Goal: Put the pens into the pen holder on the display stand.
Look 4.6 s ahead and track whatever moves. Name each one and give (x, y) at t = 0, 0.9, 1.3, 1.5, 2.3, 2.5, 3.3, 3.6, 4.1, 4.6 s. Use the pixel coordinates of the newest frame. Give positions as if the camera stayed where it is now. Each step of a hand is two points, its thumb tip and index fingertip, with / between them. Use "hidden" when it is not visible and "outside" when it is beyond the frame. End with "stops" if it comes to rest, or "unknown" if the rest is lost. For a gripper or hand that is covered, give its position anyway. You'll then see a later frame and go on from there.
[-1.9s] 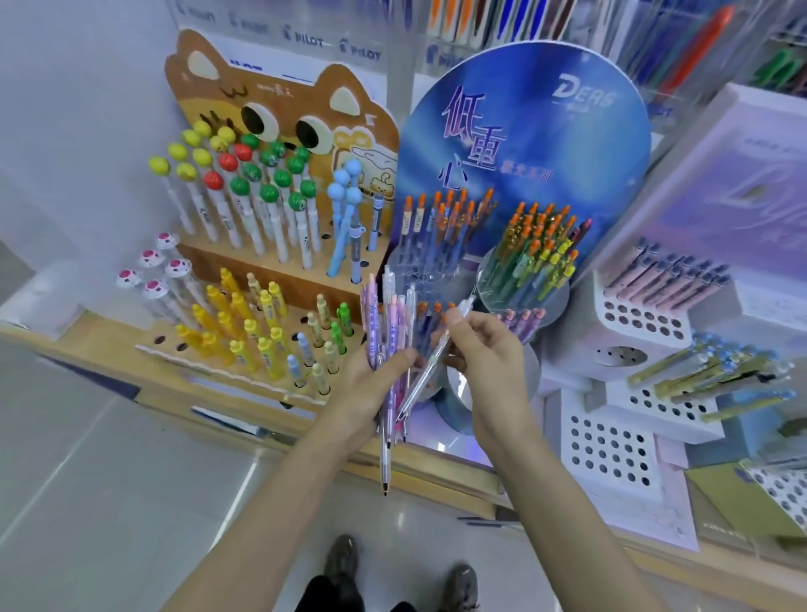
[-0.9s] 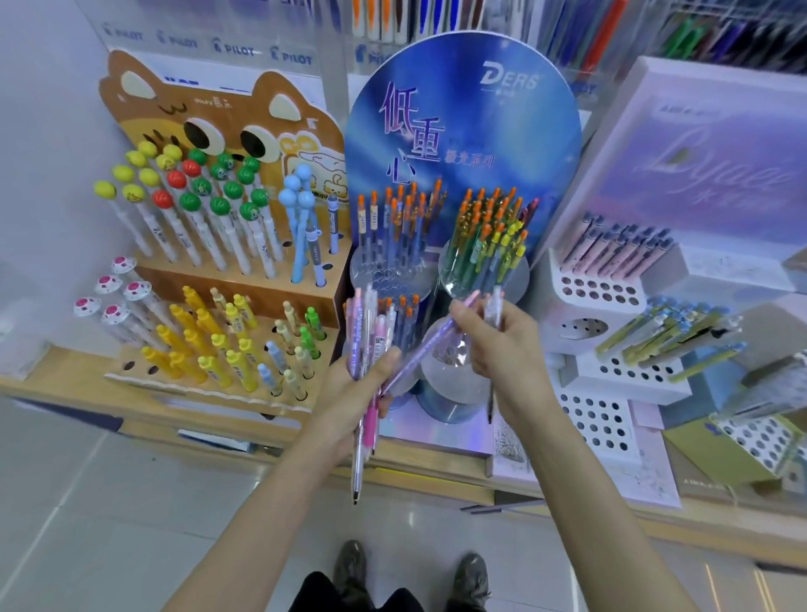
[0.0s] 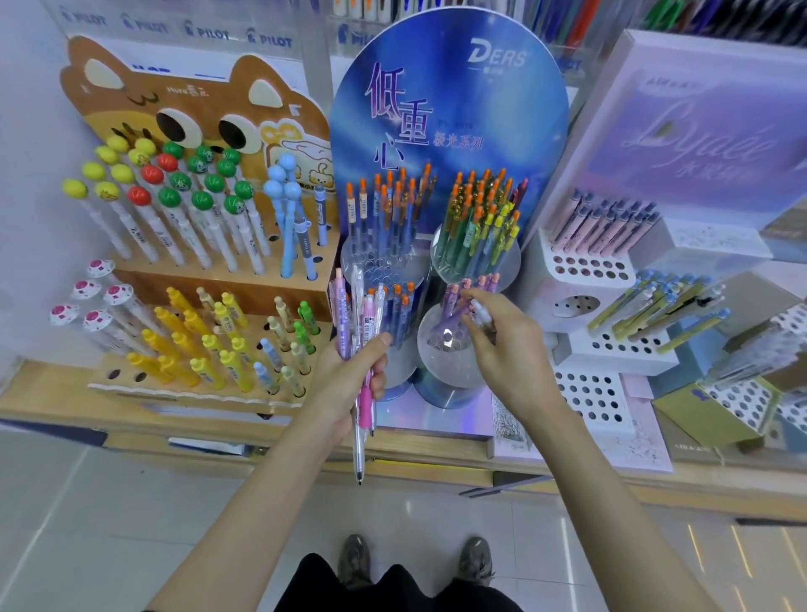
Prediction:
bunch of pens: (359, 343) (343, 342) (343, 340) (341, 340) (345, 337) (343, 337) (341, 335) (346, 335) (382, 354) (421, 367)
clear white gel pen: (482, 314) (469, 328) (445, 301) (446, 299) (450, 302) (446, 296) (452, 289) (451, 285) (432, 326) (506, 378)
purple pen with pink top: (454, 315) (440, 325) (433, 320) (433, 321) (434, 317) (433, 319) (433, 316) (433, 317) hidden hidden
clear white gel pen: hidden hidden hidden hidden hidden hidden hidden hidden (413, 327) (465, 344)
bright pink pen: (367, 372) (347, 369) (348, 369) (345, 368) (351, 362) (349, 363) (346, 359) (351, 358) (382, 389) (421, 400)
left hand: (388, 336)/(381, 334) (372, 334)/(367, 331) (374, 331)/(366, 330) (371, 332)/(365, 331) (375, 327)/(371, 328) (374, 327)/(370, 331) (371, 324)/(365, 330) (376, 321)/(372, 322) (421, 358)/(409, 357) (452, 367)/(441, 372)
right hand: (469, 319)/(456, 291) (461, 326)/(453, 303) (438, 302)/(440, 281) (438, 301)/(439, 278) (431, 291)/(436, 265) (421, 295)/(435, 264) (440, 291)/(453, 303) (436, 291)/(447, 292) (395, 324)/(428, 349) (464, 334)/(472, 342)

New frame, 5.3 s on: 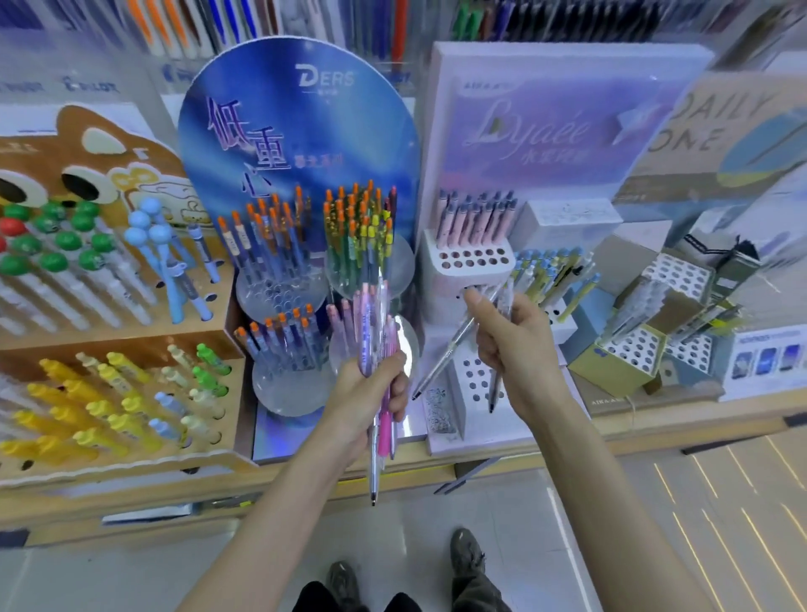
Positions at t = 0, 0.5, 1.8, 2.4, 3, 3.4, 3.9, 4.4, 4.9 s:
bunch of pens: (377, 361) (522, 328) (570, 338) (590, 332) (588, 328) (586, 325) (587, 319) (588, 310) (562, 290)
clear white gel pen: (501, 341) (708, 308) (665, 328) (689, 299) (664, 306) (658, 306) (653, 305) hidden hidden
clear white gel pen: (450, 350) (648, 326) (642, 327) hidden hidden hidden hidden hidden hidden
clear white gel pen: hidden hidden hidden hidden hidden hidden hidden (610, 350) (594, 321)
purple pen with pink top: (366, 334) (508, 303) (556, 315) (576, 310) (574, 306) (571, 303) (573, 296) (566, 281) (538, 269)
bright pink pen: (386, 394) (532, 356) (586, 362) (605, 358) (603, 355) (599, 352) (600, 346) (605, 323) (586, 306)
left hand: (406, 357)/(400, 368) (543, 322)/(542, 326) (592, 327)/(589, 332) (610, 324)/(609, 333) (610, 321)/(608, 325) (606, 316)/(604, 323) (609, 312)/(606, 315) (601, 284)/(606, 291) (577, 265)/(582, 269)
right hand: (470, 292)/(497, 318) (670, 291)/(678, 327) (643, 325)/(655, 338) (696, 282)/(692, 286) (668, 293)/(669, 289) (667, 286)/(664, 287) (657, 287)/(659, 289) (658, 309)/(649, 326) (626, 361)/(611, 364)

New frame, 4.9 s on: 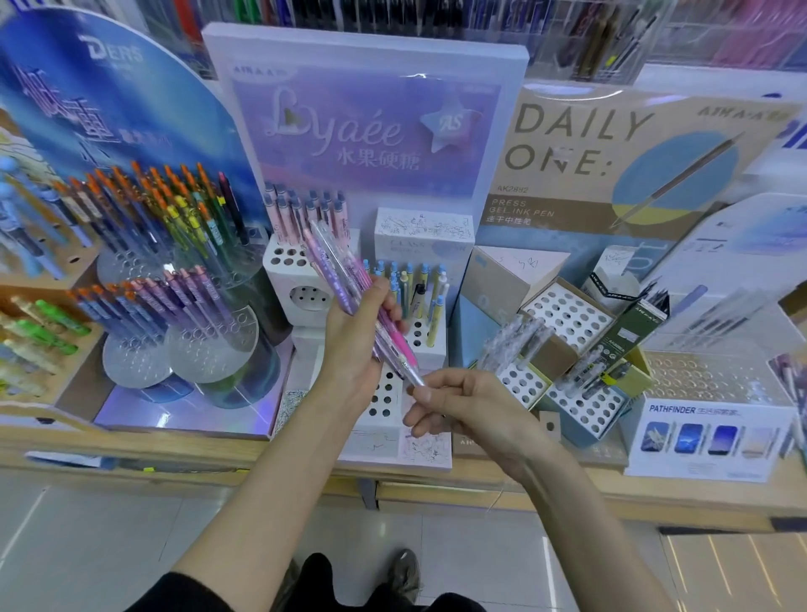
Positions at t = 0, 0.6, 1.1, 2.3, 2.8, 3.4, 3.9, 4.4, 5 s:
bunch of pens: (359, 303) (394, 335) (403, 354) (407, 374) (408, 380) (412, 392) (440, 388) (418, 395) (408, 395)
clear white gel pen: (388, 343) (443, 344) (491, 369) (524, 355) (523, 353) hidden hidden hidden hidden
clear white gel pen: hidden hidden hidden hidden hidden (420, 352) (461, 340) (540, 350) (531, 358)
purple pen with pink top: (330, 275) (374, 312) (391, 335) (397, 355) (392, 364) (395, 369) (426, 360) (400, 376) (389, 374)
bright pink pen: (387, 326) (407, 360) (413, 380) (414, 399) (426, 416) (428, 427) (452, 427) (440, 427) (435, 423)
left hand: (387, 279)/(385, 284) (436, 326)/(425, 328) (446, 346)/(439, 346) (432, 344)/(438, 360) (429, 362)/(436, 371) (439, 380)/(446, 383) (469, 380)/(470, 385) (442, 378)/(446, 376) (427, 371)/(437, 372)
right hand: (408, 393)/(407, 396) (467, 387)/(463, 390) (478, 361)/(480, 356) (530, 358)/(534, 351) (533, 343)/(534, 347) (500, 317)/(508, 309) (464, 309)/(456, 317) (545, 322)/(560, 343) (530, 340)/(544, 356)

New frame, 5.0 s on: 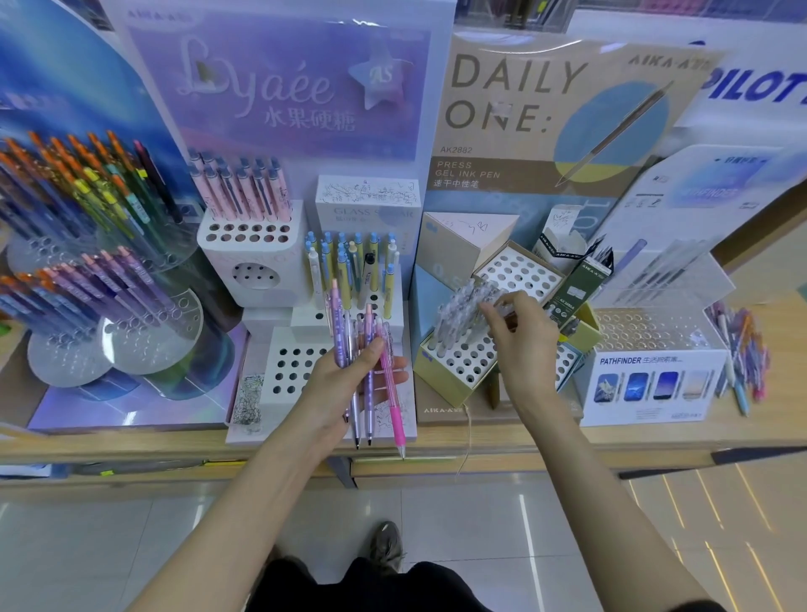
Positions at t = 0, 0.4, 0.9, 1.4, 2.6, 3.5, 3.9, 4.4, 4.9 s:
bunch of pens: (363, 366) (362, 365) (351, 365) (284, 369) (38, 369) (9, 350) (20, 364) (20, 389) (4, 381)
purple pen with pink top: (368, 372) (367, 373) (356, 358) (290, 347) (134, 278) (157, 280) (63, 272) stops
purple pen with pink top: (342, 347) (340, 349) (332, 343) (252, 341) (5, 334) outside outside (94, 265) (130, 284)
clear white gel pen: hidden hidden hidden hidden hidden hidden hidden (23, 369) outside
bright pink pen: (392, 391) (391, 392) (362, 398) (298, 398) (42, 393) (18, 373) (14, 394) (23, 396) (10, 385)
left hand: (381, 340)/(391, 341) (378, 340)/(390, 342) (375, 345)/(382, 351) (304, 345)/(316, 345) (44, 347)/(92, 354) (20, 327)/(62, 333) (45, 347)/(66, 361) (47, 346)/(69, 356) (20, 332)/(42, 337)
right hand: (483, 303)/(497, 318) (479, 327)/(474, 327) (477, 312)/(483, 320) (309, 308)/(307, 324) (149, 245)/(145, 247) (161, 271)/(165, 260) outside (112, 216)/(97, 241) (135, 253)/(149, 264)

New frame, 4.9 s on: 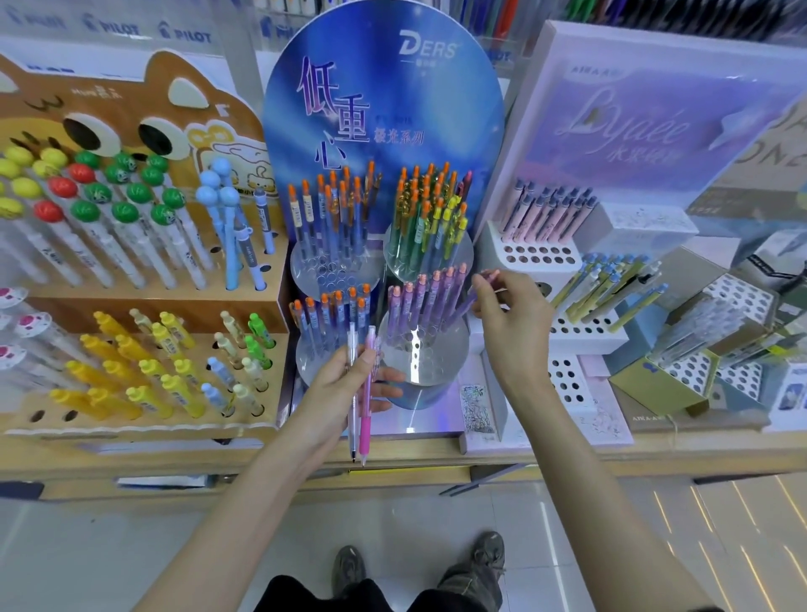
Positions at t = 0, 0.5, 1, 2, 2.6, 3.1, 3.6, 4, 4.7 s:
bunch of pens: (361, 394) (352, 396) (349, 395) (474, 385) hidden hidden hidden hidden hidden
clear white gel pen: (353, 389) (344, 391) (344, 395) (466, 384) (727, 379) (736, 354) (740, 326) (743, 352) (698, 355)
bright pink pen: (367, 397) (357, 399) (356, 394) (493, 375) (792, 359) outside outside outside outside
left hand: (371, 347)/(382, 352) (366, 351)/(377, 355) (365, 353)/(380, 354) (501, 338)/(507, 351) (755, 375)/(765, 385) (774, 355)/(769, 352) (738, 330)/(757, 331) (734, 343)/(762, 344) (704, 352)/(700, 361)
right hand: (480, 275)/(476, 285) (471, 276)/(471, 280) (458, 279)/(466, 294) (513, 334)/(506, 349) (752, 353)/(755, 363) (786, 332)/(802, 348) outside/(788, 308) outside outside

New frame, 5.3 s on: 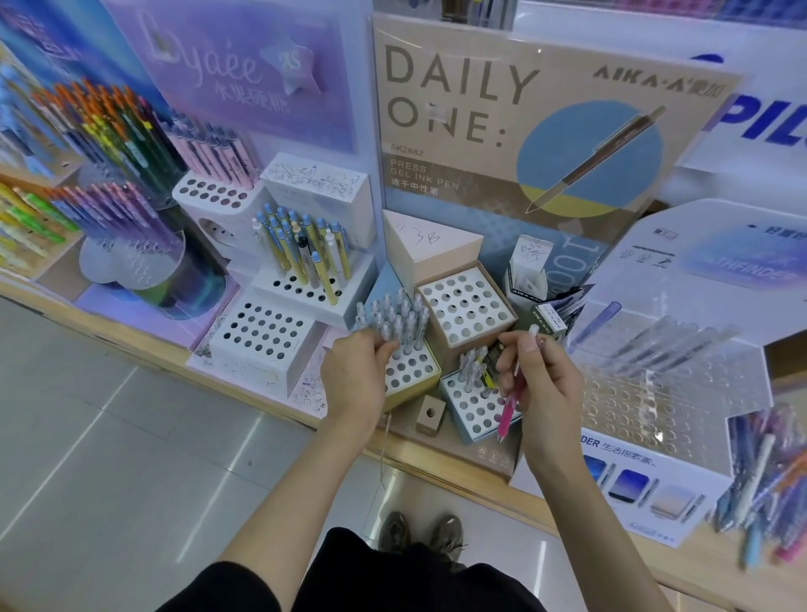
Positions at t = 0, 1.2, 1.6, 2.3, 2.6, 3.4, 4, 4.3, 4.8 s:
bright pink pen: (514, 394) (518, 375) (622, 337) hidden outside outside outside outside hidden
left hand: (391, 334)/(380, 356) (427, 329)/(411, 296) (596, 365)/(615, 358) outside outside outside outside (800, 319)/outside (771, 490)/(772, 460)
right hand: (522, 334)/(497, 343) (542, 313)/(511, 329) (673, 274)/(640, 288) unknown

